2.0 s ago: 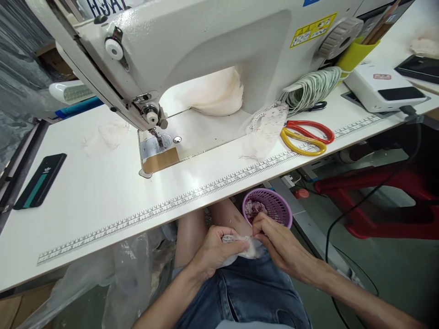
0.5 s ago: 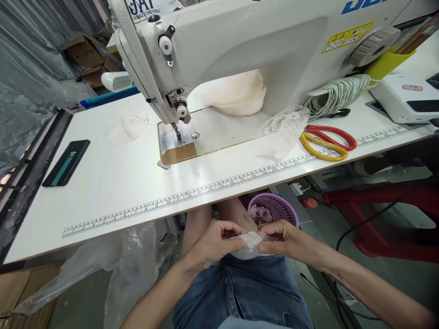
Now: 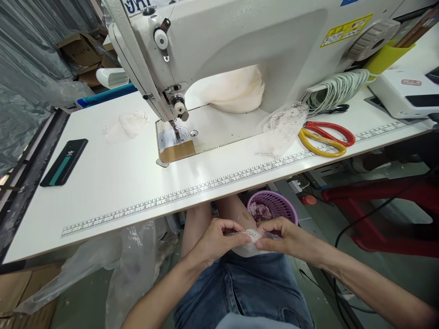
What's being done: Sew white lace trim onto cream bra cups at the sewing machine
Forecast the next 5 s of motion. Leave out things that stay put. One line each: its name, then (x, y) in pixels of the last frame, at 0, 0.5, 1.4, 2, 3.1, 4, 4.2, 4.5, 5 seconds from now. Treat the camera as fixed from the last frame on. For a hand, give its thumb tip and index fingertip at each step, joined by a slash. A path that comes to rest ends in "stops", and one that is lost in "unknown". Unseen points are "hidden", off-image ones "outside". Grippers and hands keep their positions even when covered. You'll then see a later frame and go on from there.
cream bra cup with white lace trim: (248, 243) (248, 247) (241, 244) (225, 242) (164, 168) (167, 148) (167, 146) (169, 144) (161, 134)
left hand: (257, 239)/(251, 239) (251, 238)/(246, 238) (249, 244)/(243, 244) (225, 236)/(225, 241) (181, 146)/(176, 145) (174, 143)/(174, 137) (176, 143)/(174, 138) (170, 140)/(174, 140) (169, 144)/(174, 150)
right hand: (255, 246)/(262, 251) (267, 252)/(269, 255) (242, 240)/(253, 247) (227, 238)/(238, 246) (189, 148)/(179, 154) (181, 159)/(172, 146) (180, 159)/(173, 145) (182, 159)/(172, 145) (182, 156)/(175, 145)

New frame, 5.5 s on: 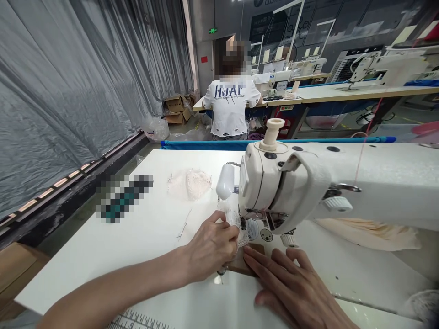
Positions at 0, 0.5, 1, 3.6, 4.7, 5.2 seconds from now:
cream bra cup with white lace trim: (225, 214) (216, 213) outside hidden hidden hidden
left hand: (232, 239)/(231, 251) (236, 220)/(228, 223) (244, 285)/(235, 286) unknown
right hand: (256, 291)/(244, 257) (255, 277)/(245, 251) (246, 322)/(238, 271) unknown

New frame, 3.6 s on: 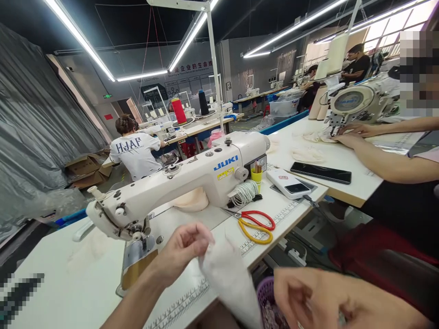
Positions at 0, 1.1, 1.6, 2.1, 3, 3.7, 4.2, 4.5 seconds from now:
cream bra cup with white lace trim: (228, 279) outside outside outside outside outside outside outside
left hand: (208, 242)/(209, 247) outside outside unknown

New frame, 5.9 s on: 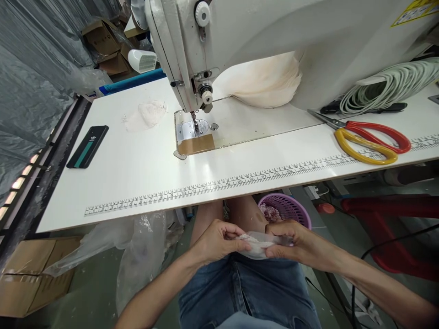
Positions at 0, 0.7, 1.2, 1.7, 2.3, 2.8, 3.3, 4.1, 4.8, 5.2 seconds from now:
cream bra cup with white lace trim: (257, 246) (256, 252) (255, 253) (256, 253) (255, 253) (254, 264) (258, 263) (261, 257) (250, 264) (250, 265)
scissors with red and yellow handles: (364, 139) (364, 139) (364, 139) (364, 139) (364, 139) (364, 139) (364, 139) (357, 140) (326, 271) (324, 272)
left hand: (257, 249)/(252, 243) (260, 247)/(257, 251) (255, 250)/(251, 249) (260, 255)/(253, 248) (259, 251)/(254, 251) (260, 256)/(257, 261) (266, 264)/(259, 258) (267, 254)/(260, 251) (253, 265)/(252, 258) (254, 267)/(252, 261)
right hand: (263, 251)/(275, 255) (258, 249)/(270, 258) (263, 256)/(276, 262) (265, 259)/(273, 260) (263, 258)/(275, 262) (256, 260)/(266, 266) (260, 257)/(268, 266) (357, 139)/(373, 134) (321, 286)/(295, 246) unknown

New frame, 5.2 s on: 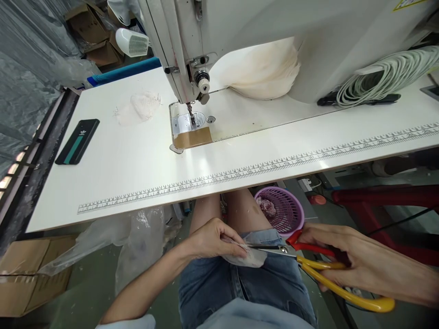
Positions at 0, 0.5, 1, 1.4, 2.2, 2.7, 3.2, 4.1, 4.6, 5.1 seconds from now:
scissors with red and yellow handles: (319, 258) (317, 260) (315, 258) (314, 257) (315, 258) (311, 256) stops
left hand: (252, 256)/(250, 250) (252, 254)/(249, 248) (251, 250)/(250, 247) stops

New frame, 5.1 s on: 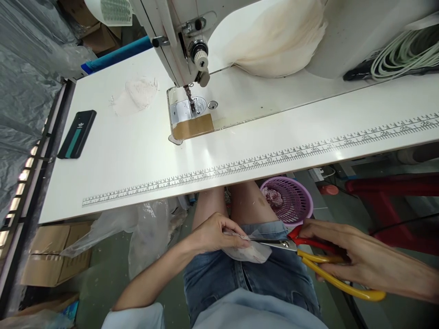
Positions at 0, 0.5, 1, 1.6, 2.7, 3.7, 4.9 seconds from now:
cream bra cup with white lace trim: (250, 249) (251, 250) (251, 250) (251, 250) (255, 254) (256, 253) (239, 253)
scissors with red and yellow handles: (319, 254) (316, 255) (316, 255) (317, 256) (316, 260) (312, 258) (340, 114)
left hand: (253, 245)/(250, 242) (254, 244)/(249, 245) (253, 244)/(248, 244) (253, 244)/(249, 244) (258, 249)/(253, 249) (259, 249)/(251, 250) (244, 250)/(242, 243)

